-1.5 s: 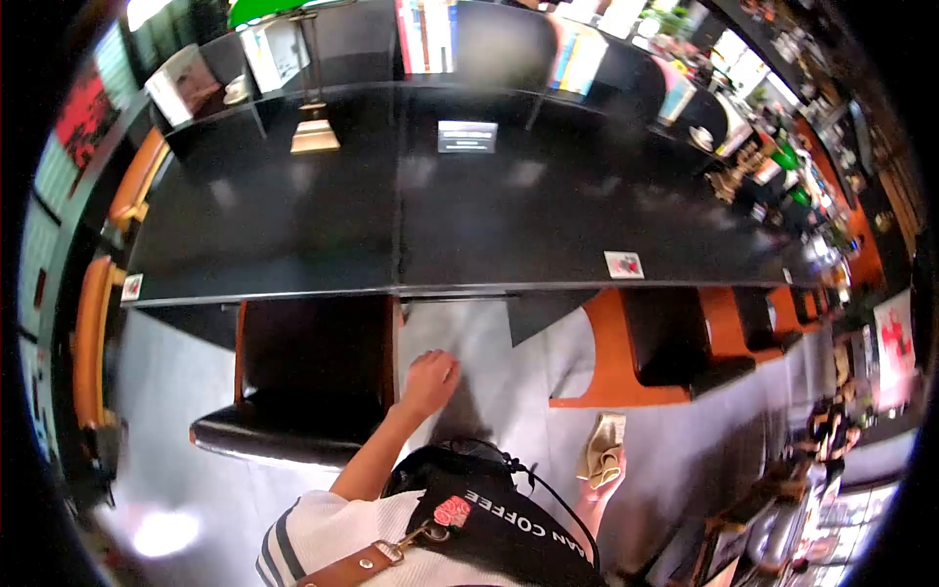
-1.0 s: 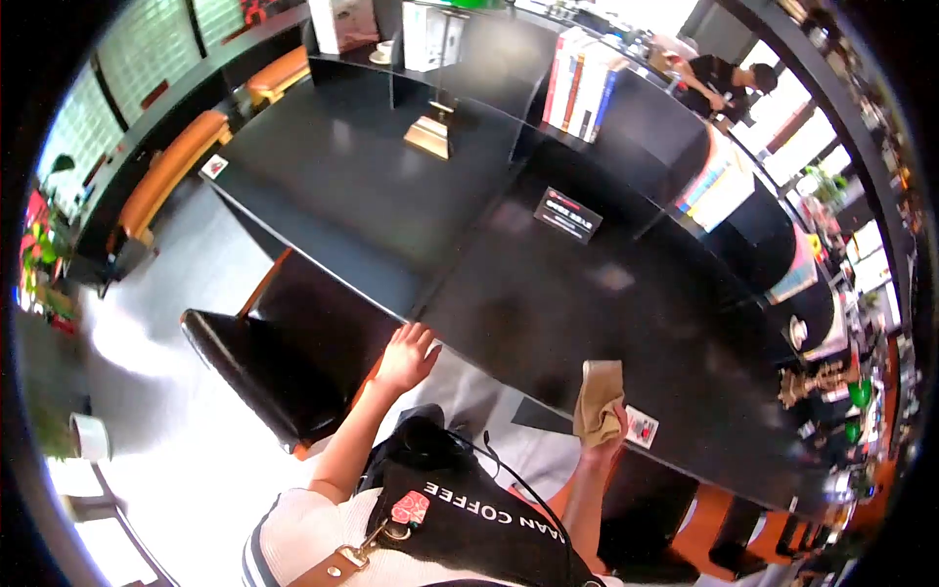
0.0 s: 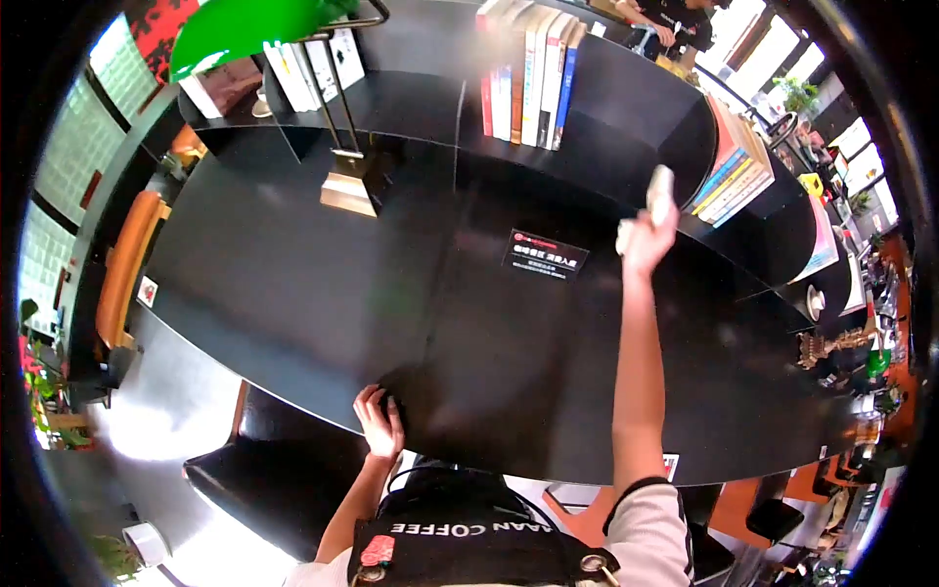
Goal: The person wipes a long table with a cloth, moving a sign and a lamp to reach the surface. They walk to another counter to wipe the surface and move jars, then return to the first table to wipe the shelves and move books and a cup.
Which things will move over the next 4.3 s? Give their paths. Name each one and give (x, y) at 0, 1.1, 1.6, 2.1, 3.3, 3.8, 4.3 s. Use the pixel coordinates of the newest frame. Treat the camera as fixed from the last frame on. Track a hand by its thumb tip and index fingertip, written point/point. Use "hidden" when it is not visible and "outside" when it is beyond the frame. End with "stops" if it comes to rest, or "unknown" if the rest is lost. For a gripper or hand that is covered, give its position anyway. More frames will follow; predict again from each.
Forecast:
beige cleaning cloth: (657, 195) (590, 168) (612, 128) (627, 180) (779, 281) (755, 242) (744, 247)
left hand: (390, 402)/(382, 391) (391, 402)/(385, 392) (392, 404)/(389, 395) (391, 402)/(388, 397) (542, 427)/(534, 415) stops
right hand: (634, 215)/(647, 197) (588, 181)/(588, 161) (609, 137)/(608, 129) (625, 193)/(628, 176) (769, 293)/(776, 276) (752, 255)/(752, 234) (750, 263)/(742, 246)

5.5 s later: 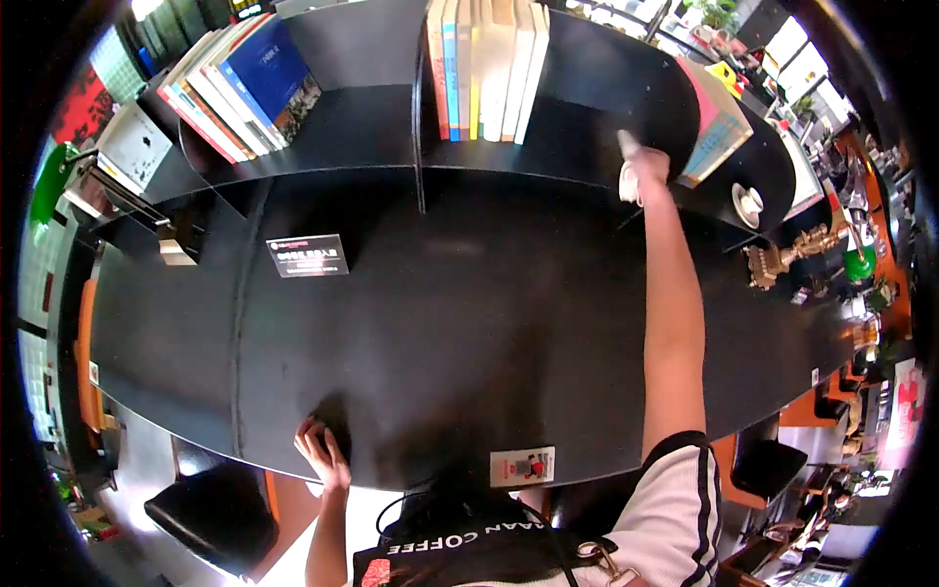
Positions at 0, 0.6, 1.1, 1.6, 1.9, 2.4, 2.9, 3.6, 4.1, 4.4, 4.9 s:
beige cleaning cloth: (628, 158) (569, 88) (590, 136) (510, 224) (567, 196) (581, 348) (590, 511) outside outside outside outside
left hand: (326, 434)/(321, 428) (338, 432)/(328, 424) (335, 432)/(327, 424) (332, 432)/(326, 425) (333, 431)/(327, 424) (331, 430)/(324, 422) (349, 443)/(350, 436) outside outside outside unknown
right hand: (617, 137)/(624, 151) (552, 110)/(560, 84) (597, 155)/(588, 135) (504, 239)/(499, 215) (539, 183)/(544, 174) (571, 360)/(577, 341) (602, 528)/(599, 512) outside outside outside outside

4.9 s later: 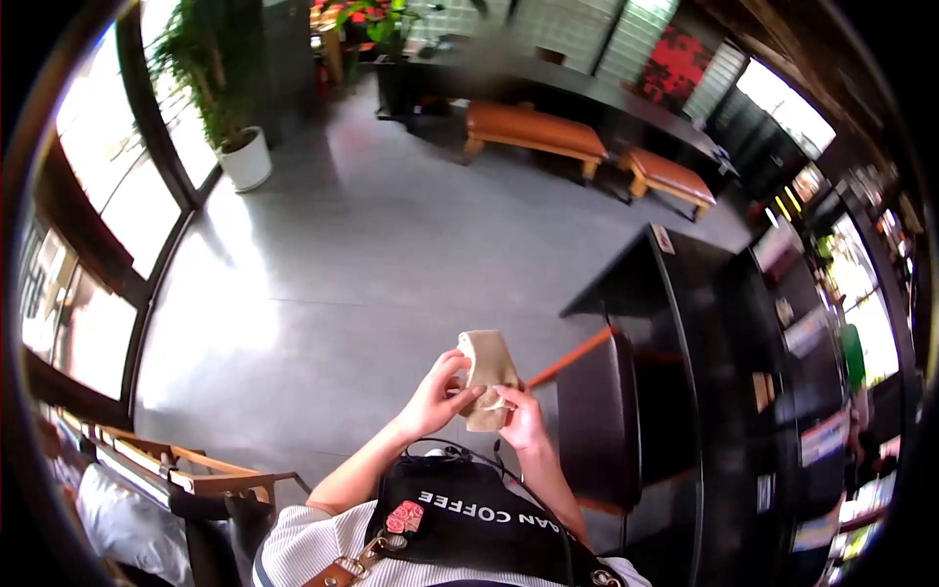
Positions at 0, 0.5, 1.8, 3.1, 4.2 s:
beige cleaning cloth: (489, 379) (434, 235) (435, 62) (494, 117) (566, 472)
left hand: (479, 392)/(477, 370) (433, 243)/(426, 231) (428, 60)/(428, 57) (506, 115)/(501, 121) (575, 464)/(583, 481)
right hand: (501, 392)/(491, 371) (451, 245)/(438, 225) (440, 64)/(434, 62) (492, 116)/(485, 123) (565, 462)/(560, 485)

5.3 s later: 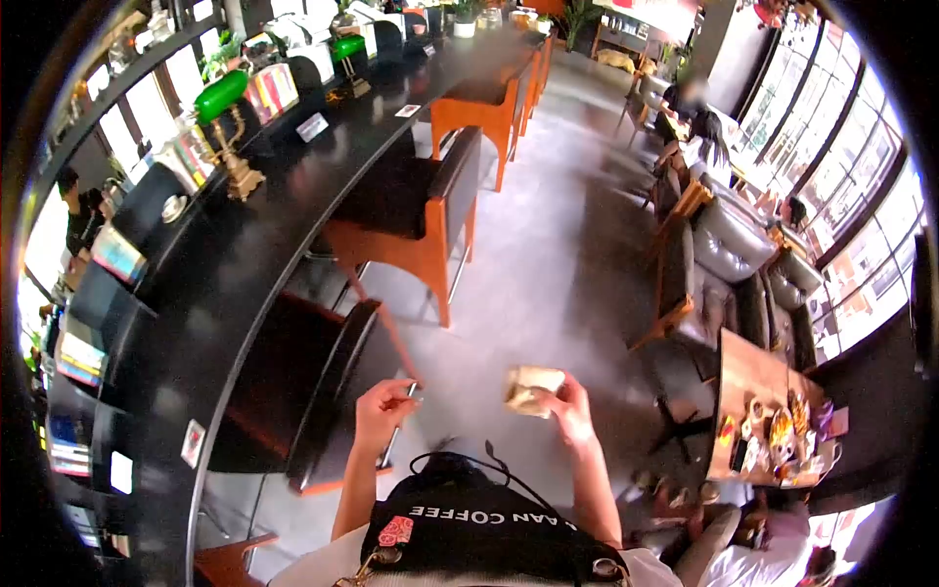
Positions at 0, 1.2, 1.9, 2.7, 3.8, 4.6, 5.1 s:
beige cleaning cloth: (533, 390) (566, 81) (593, 67) (591, 42) (602, 33) stops
left hand: (412, 401)/(407, 382) (531, 73)/(529, 73) (558, 47)/(557, 48) (579, 34)/(578, 34) (600, 31)/(600, 32) stops
right hand: (537, 399)/(538, 378) (571, 79)/(569, 80) (595, 65)/(595, 67) (593, 41)/(593, 43) (603, 32)/(603, 34) stops

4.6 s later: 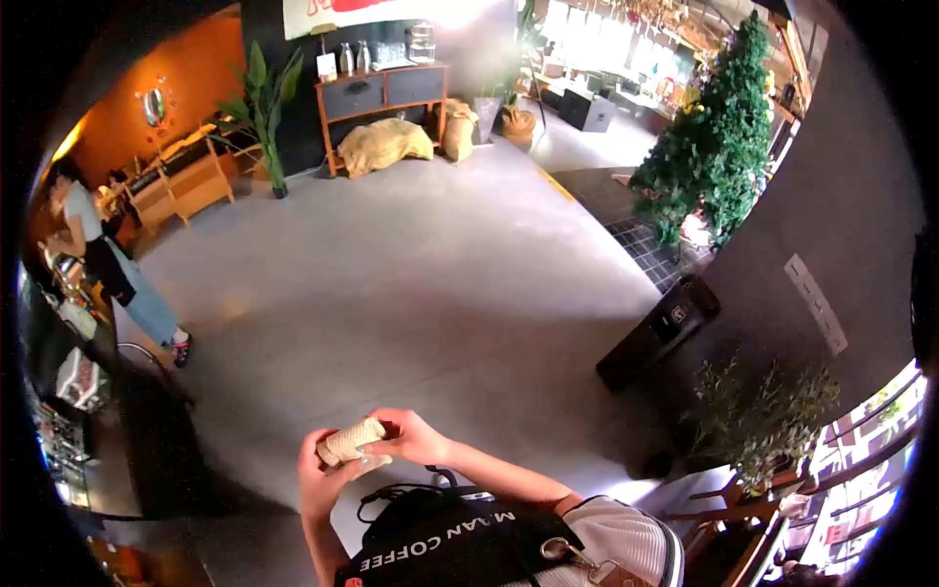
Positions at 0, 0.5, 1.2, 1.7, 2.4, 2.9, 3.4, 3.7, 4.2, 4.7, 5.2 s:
beige cleaning cloth: (355, 445) (360, 270) (315, 191) (352, 132) (403, 113) (393, 102) (389, 103) (393, 112) (393, 124) (385, 163) (369, 275)
left hand: (362, 461)/(337, 432) (355, 278)/(351, 263) (313, 200)/(309, 184) (346, 139)/(347, 126) (392, 115)/(400, 106) (383, 99)/(393, 92) (386, 100)/(388, 98) (393, 107)/(396, 109) (393, 118)/(400, 119) (391, 160)/(397, 164) (385, 268)/(385, 277)
right hand: (368, 449)/(364, 433) (365, 267)/(368, 265) (317, 188)/(319, 194) (355, 128)/(352, 135) (405, 115)/(409, 119) (402, 105)/(402, 108) (392, 106)/(402, 107) (396, 111)/(404, 115) (393, 126)/(402, 129) (369, 164)/(388, 173) (366, 290)/(378, 304)

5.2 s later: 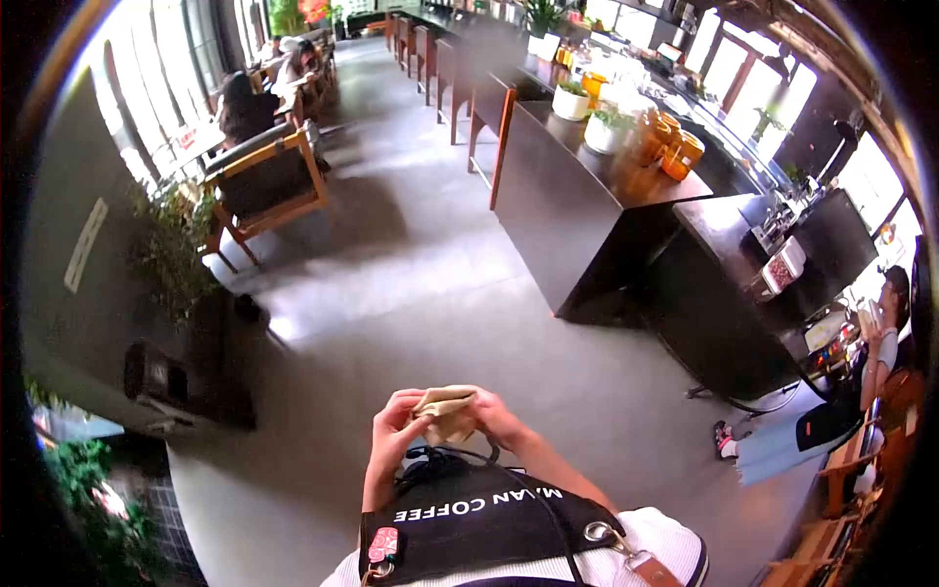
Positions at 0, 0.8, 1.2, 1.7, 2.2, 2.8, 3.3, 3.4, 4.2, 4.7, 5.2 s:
beige cleaning cloth: (446, 412) (451, 153) (445, 101) (435, 60) (446, 46) (437, 38) (412, 31) (410, 32) (401, 19) (400, 20) (386, 14)
left hand: (418, 405)/(418, 391) (435, 147)/(437, 146) (436, 94)/(434, 95) (428, 56)/(428, 56) (411, 14)/(410, 15) outside outside outside outside (376, 21)/(374, 22) (363, 45)/(363, 46)
right hand: (448, 389)/(434, 379) (463, 154)/(459, 149) (461, 103)/(450, 112) (447, 61)/(441, 67) (452, 46)/(448, 47) (440, 37)/(439, 38) (416, 29)/(415, 30) (415, 30)/(413, 32) (405, 17)/(404, 19) (403, 18)/(403, 20) (389, 13)/(387, 14)

